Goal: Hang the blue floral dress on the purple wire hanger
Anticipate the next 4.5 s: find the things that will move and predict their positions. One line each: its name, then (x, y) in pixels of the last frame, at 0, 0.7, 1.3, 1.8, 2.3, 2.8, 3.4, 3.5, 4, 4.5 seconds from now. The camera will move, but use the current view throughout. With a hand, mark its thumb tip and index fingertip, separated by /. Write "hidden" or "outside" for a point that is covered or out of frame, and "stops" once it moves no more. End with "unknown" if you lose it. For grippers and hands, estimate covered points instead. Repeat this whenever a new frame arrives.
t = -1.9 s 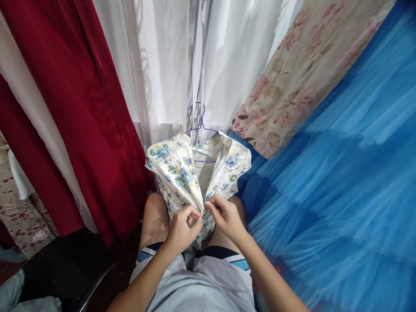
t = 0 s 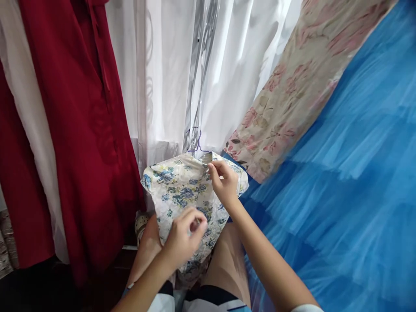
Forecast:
white dress with blue floral print: (190, 199) (194, 202) (190, 200) (198, 209) (205, 232) (198, 252) (205, 270) (213, 269) (215, 256) (183, 207)
left hand: (201, 223)/(205, 226) (207, 164)/(205, 169) (146, 148)/(147, 151) (159, 195)/(157, 199) (175, 210)/(179, 215) (205, 236)/(205, 237) (207, 238)/(207, 219) (210, 247)/(208, 216) (173, 239)/(167, 242) (149, 165)/(154, 162)
right hand: (210, 167)/(208, 170) (211, 164)/(219, 162) (201, 201)/(208, 206) (211, 225)/(209, 208) (211, 230)/(207, 217) (198, 275)/(192, 264) (212, 232)/(203, 234) (219, 231)/(206, 229) (245, 222)/(237, 223) (216, 183)/(208, 173)

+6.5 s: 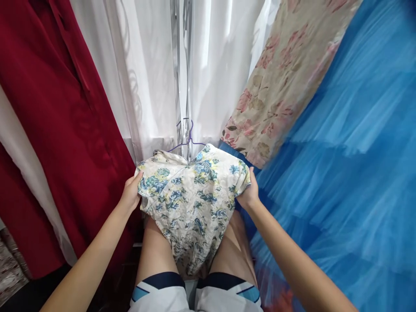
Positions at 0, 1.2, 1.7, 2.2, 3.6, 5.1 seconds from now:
white dress with blue floral print: (193, 204) hidden hidden (185, 213) (180, 201) (180, 201)
purple wire hanger: (191, 147) hidden hidden (182, 151) stops
right hand: (244, 164)/(230, 164) (286, 233)/(259, 178) (254, 215)/(235, 194) (199, 225)/(202, 226) (193, 235)/(195, 246) (192, 188)/(195, 192)

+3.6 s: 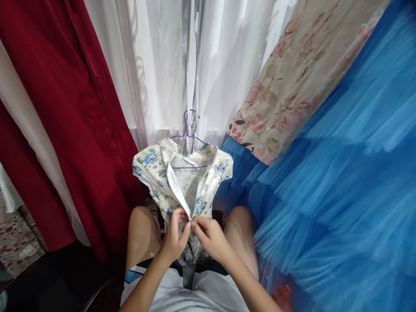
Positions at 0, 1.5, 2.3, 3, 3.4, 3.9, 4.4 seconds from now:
white dress with blue floral print: (183, 192) (183, 192) (188, 193) (186, 184) (190, 182) (203, 207) (213, 225)
left hand: (187, 224)/(186, 213) (194, 236)/(193, 238) (191, 161)/(191, 149) (167, 132)/(168, 135) (139, 164)/(142, 167) (199, 188)/(197, 191) (228, 194)/(228, 192)
right hand: (194, 225)/(195, 234) (196, 180)/(198, 184) (198, 159)/(200, 163) (191, 166)/(195, 172) (188, 188)/(191, 192) (205, 207)/(206, 211) (220, 217)/(215, 212)

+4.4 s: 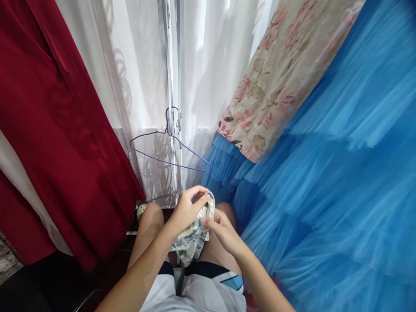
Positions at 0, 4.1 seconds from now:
white dress with blue floral print: (194, 232) (170, 193)
purple wire hanger: (169, 145) (181, 131)
right hand: (203, 222)/(198, 217) (212, 165)/(218, 151)

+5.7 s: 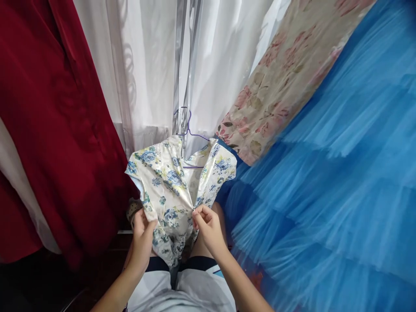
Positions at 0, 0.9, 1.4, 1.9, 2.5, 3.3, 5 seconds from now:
white dress with blue floral print: (177, 195) (182, 192) (181, 190) (182, 185) (182, 185) (185, 165) (210, 206)
left hand: (154, 218)/(145, 205) (180, 228)/(183, 234) (180, 227)/(182, 232) (185, 232)/(185, 236) (187, 225)/(189, 229) (168, 127)/(169, 130) (187, 224)/(190, 241)
right hand: (193, 211)/(195, 221) (188, 216)/(186, 225) (189, 164)/(187, 169) (195, 152)/(193, 157) (192, 160)/(191, 167) (186, 168)/(186, 174) (191, 230)/(194, 237)

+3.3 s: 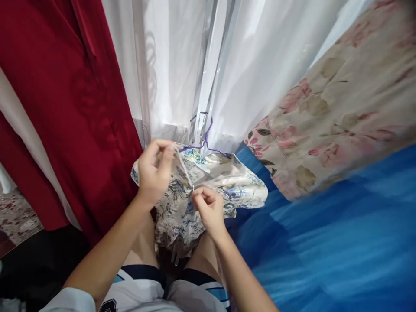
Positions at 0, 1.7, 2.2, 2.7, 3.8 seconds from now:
white dress with blue floral print: (190, 198) (218, 252) outside outside (203, 255)
left hand: (171, 148)/(174, 150) (178, 282)/(181, 303) outside outside (177, 235)/(171, 243)
right hand: (193, 195)/(192, 202) (188, 274)/(191, 284) unknown

